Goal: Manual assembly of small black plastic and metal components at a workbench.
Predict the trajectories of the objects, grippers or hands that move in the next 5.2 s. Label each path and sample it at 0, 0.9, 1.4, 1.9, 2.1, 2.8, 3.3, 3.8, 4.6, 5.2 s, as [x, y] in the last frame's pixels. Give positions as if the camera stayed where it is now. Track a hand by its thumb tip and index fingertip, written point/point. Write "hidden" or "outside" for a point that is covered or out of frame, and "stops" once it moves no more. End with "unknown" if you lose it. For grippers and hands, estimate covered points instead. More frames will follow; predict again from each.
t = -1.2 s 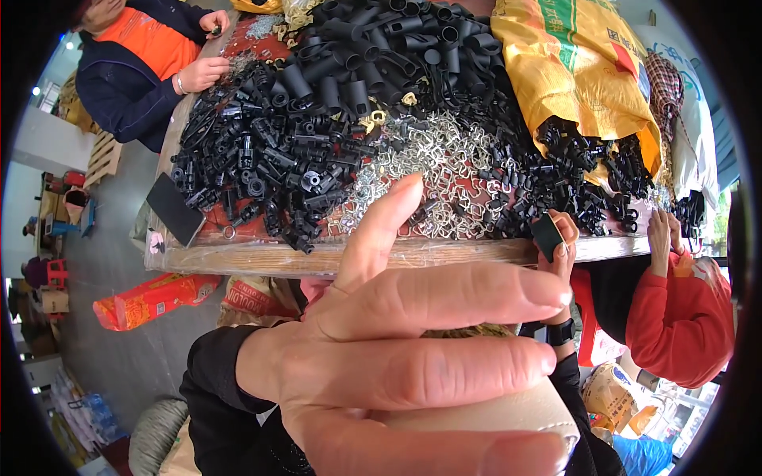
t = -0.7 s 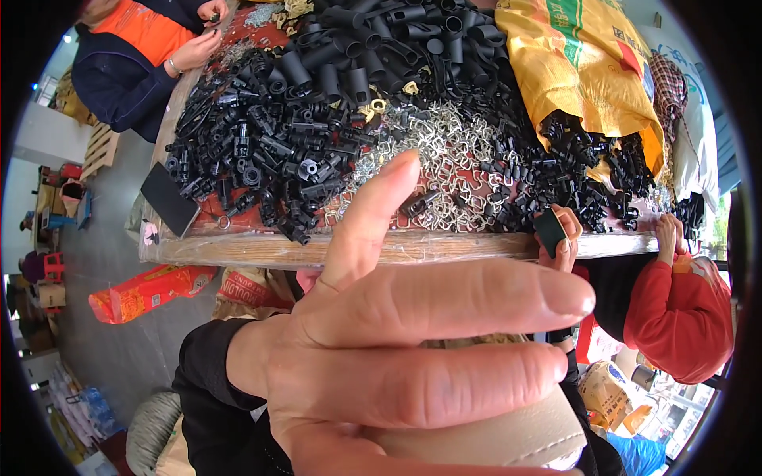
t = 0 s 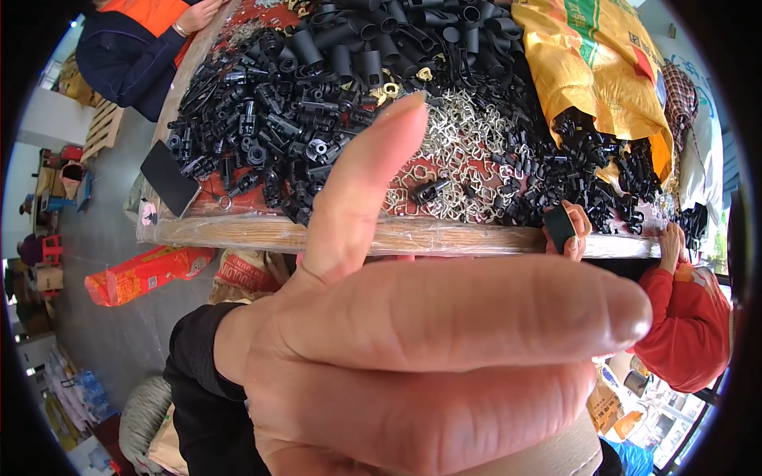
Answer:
glass tea jar with beige sleeve: [500, 438] [420, 438] [326, 285] [252, 191] [212, 126] [167, 34] [165, 38] [173, 38] [159, 48] [229, 102]
left hand: [490, 445]/[529, 427] [447, 357]/[498, 259] [346, 297]/[247, 146] [304, 257]/[196, 107] [260, 180]/[176, 76] [188, 33]/[158, 32] [185, 30]/[154, 43] [188, 36]/[157, 51] [182, 40]/[151, 54] [274, 144]/[191, 52]
right hand: [578, 241]/[567, 207] [575, 244]/[569, 210] [578, 241]/[562, 210] [575, 241]/[562, 211] [575, 239]/[563, 211] [564, 237]/[562, 216] [567, 228]/[559, 221] outside [569, 226]/[560, 222] [570, 243]/[562, 208]

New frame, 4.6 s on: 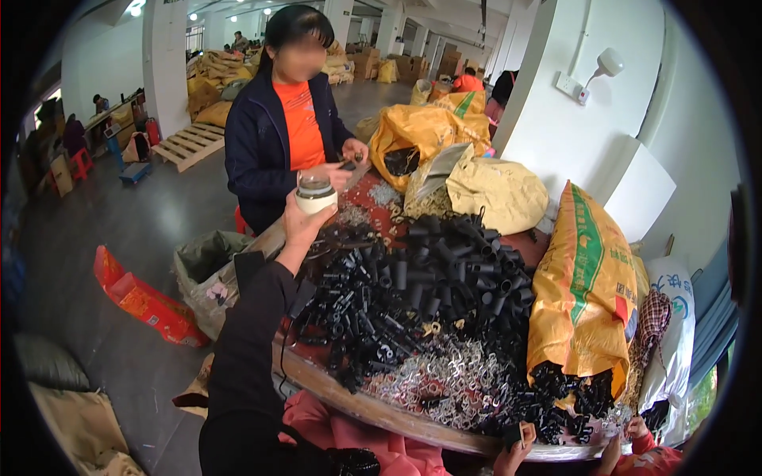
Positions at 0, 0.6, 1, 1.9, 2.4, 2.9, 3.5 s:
glass tea jar with beige sleeve: [316, 193] [397, 321] [426, 384] [546, 417] [597, 410] [617, 395] [615, 396]
dark round jar lid with tan top: [514, 436] [513, 434] [512, 435] [512, 433] [530, 444] stops
left hand: [335, 207]/[306, 189] [406, 352]/[391, 278] [421, 413]/[434, 339] [526, 447]/[564, 385] [583, 434]/[610, 388] [607, 416]/[623, 379] [607, 413]/[622, 383]
right hand: [522, 433]/[516, 432] [521, 443]/[521, 423] [520, 446]/[522, 423] [502, 443]/[513, 422] [519, 450]/[537, 433] stops

